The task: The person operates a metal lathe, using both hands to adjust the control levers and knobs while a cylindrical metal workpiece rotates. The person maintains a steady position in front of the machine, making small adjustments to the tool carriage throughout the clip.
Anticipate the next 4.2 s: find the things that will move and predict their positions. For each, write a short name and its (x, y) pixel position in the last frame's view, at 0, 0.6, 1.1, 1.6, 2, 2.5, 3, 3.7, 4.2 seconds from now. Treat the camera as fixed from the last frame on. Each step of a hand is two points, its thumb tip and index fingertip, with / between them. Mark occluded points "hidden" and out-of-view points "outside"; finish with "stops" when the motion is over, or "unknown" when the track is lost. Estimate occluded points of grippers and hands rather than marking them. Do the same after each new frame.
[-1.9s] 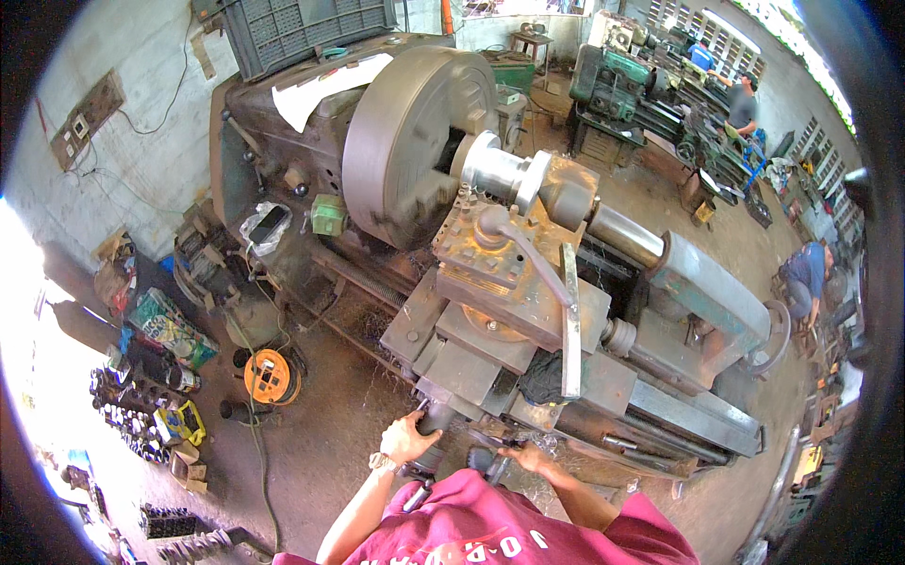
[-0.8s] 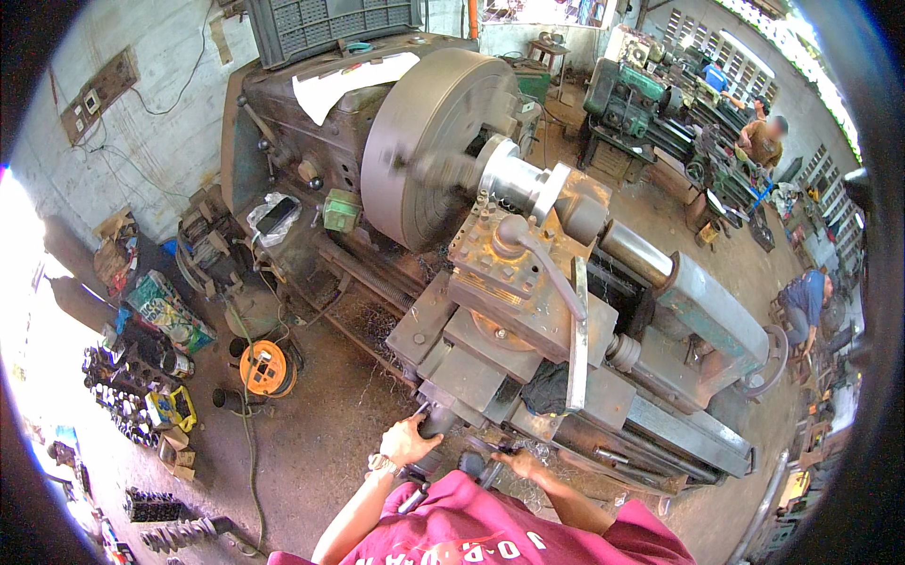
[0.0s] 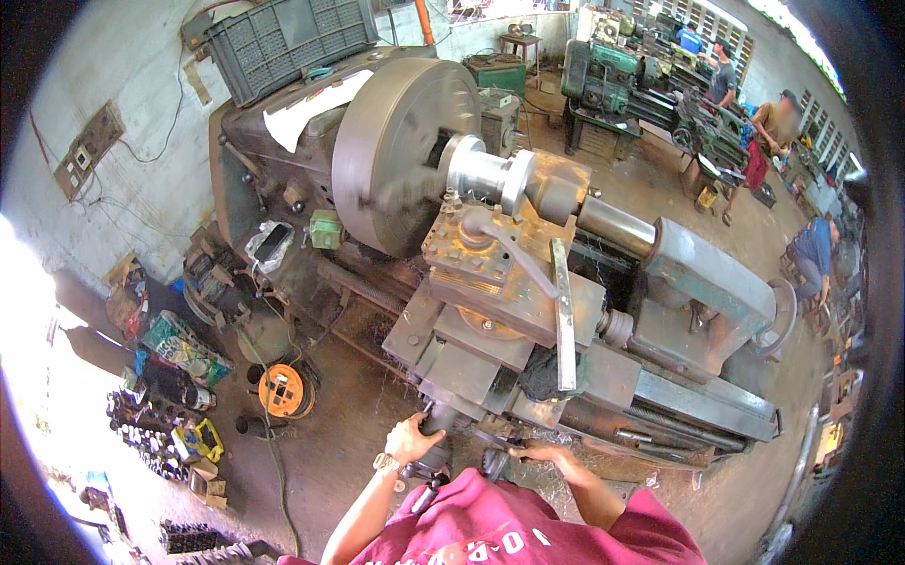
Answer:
right hand: (505, 455)/(511, 450) (503, 459)/(506, 441) (500, 455)/(508, 439) (500, 452)/(519, 450) (499, 452)/(519, 450) (499, 452)/(521, 447) (502, 452)/(530, 452) (492, 450)/(514, 442) (506, 458)/(519, 456)

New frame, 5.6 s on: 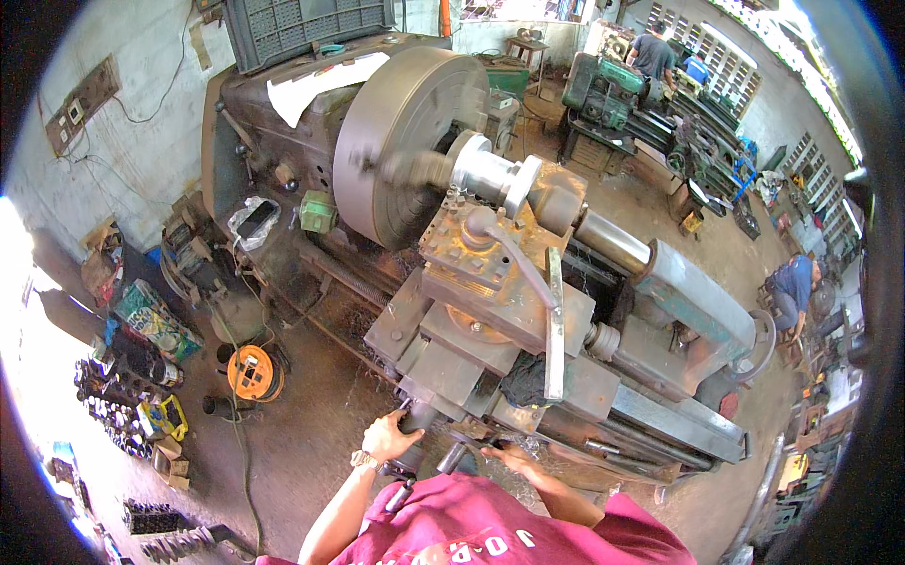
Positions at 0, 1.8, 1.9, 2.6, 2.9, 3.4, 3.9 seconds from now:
right hand: (483, 452)/(492, 447) (470, 448)/(487, 452) (471, 449)/(488, 452) (470, 443)/(493, 449) stops

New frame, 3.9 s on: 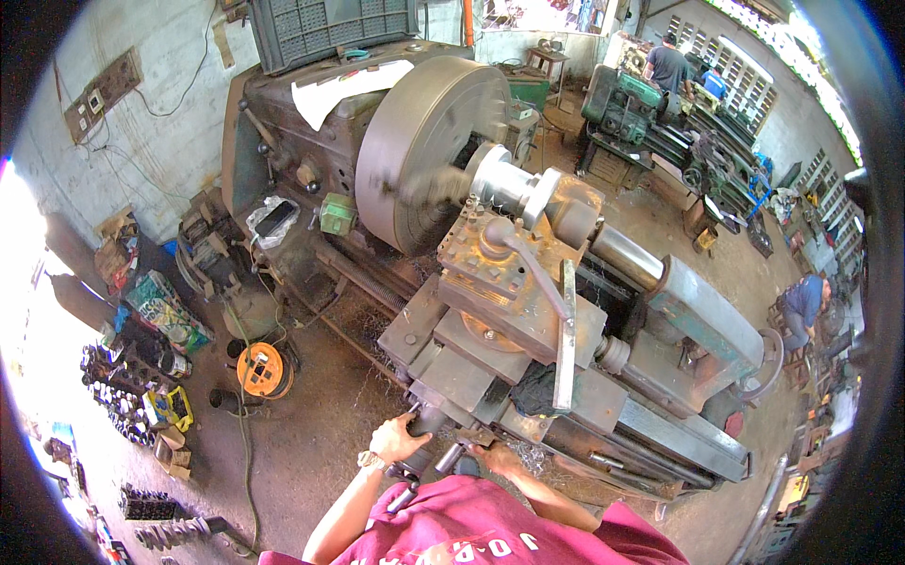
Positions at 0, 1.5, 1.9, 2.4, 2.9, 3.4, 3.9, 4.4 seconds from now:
right hand: (471, 445)/(487, 443) (466, 445)/(487, 443) (464, 442)/(475, 438) (463, 442)/(476, 449) (461, 442)/(474, 450) (459, 443)/(471, 453) (456, 442)/(473, 446) (488, 460)/(498, 448)

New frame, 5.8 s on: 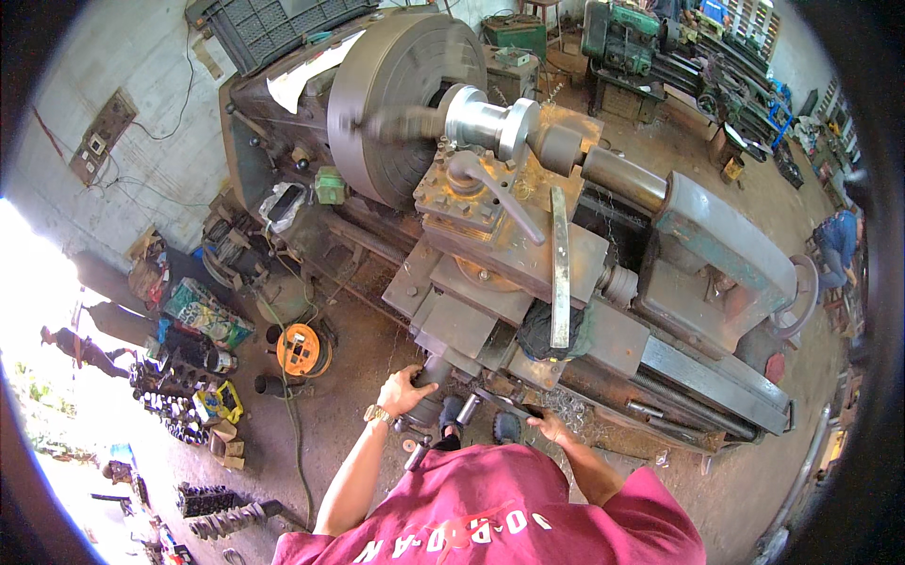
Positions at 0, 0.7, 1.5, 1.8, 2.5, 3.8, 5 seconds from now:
right hand: (524, 421)/(523, 407) (525, 418)/(524, 408) (522, 418)/(525, 407) (519, 419)/(524, 409) (517, 417)/(523, 412) (516, 411)/(522, 414) (510, 408)/(525, 421)

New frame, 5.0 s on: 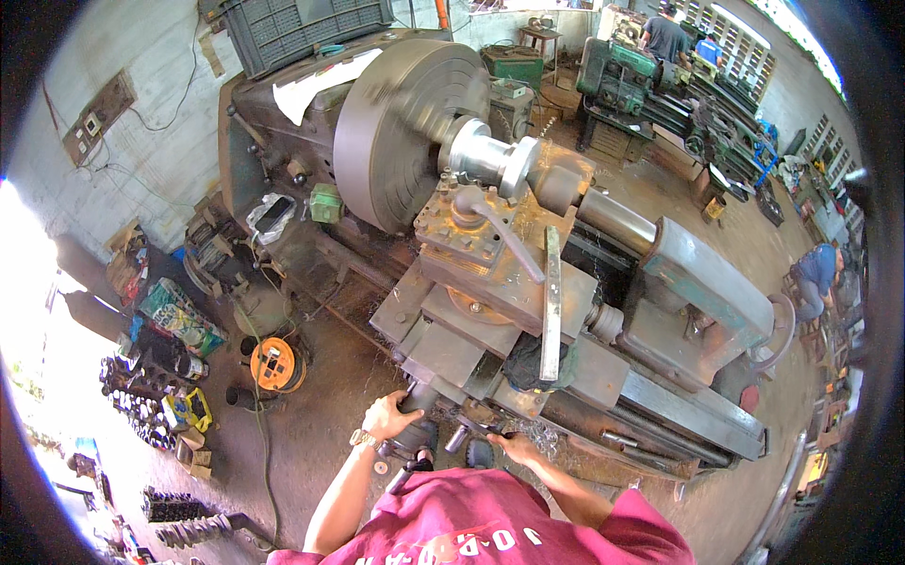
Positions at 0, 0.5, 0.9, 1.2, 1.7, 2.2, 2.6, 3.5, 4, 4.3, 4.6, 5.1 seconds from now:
right hand: (490, 436)/(504, 448) (487, 435)/(502, 443) (486, 434)/(503, 442) (487, 434)/(498, 436) (484, 432)/(500, 436) (485, 434)/(489, 430) (496, 438)/(497, 437) (493, 435)/(495, 434) stops

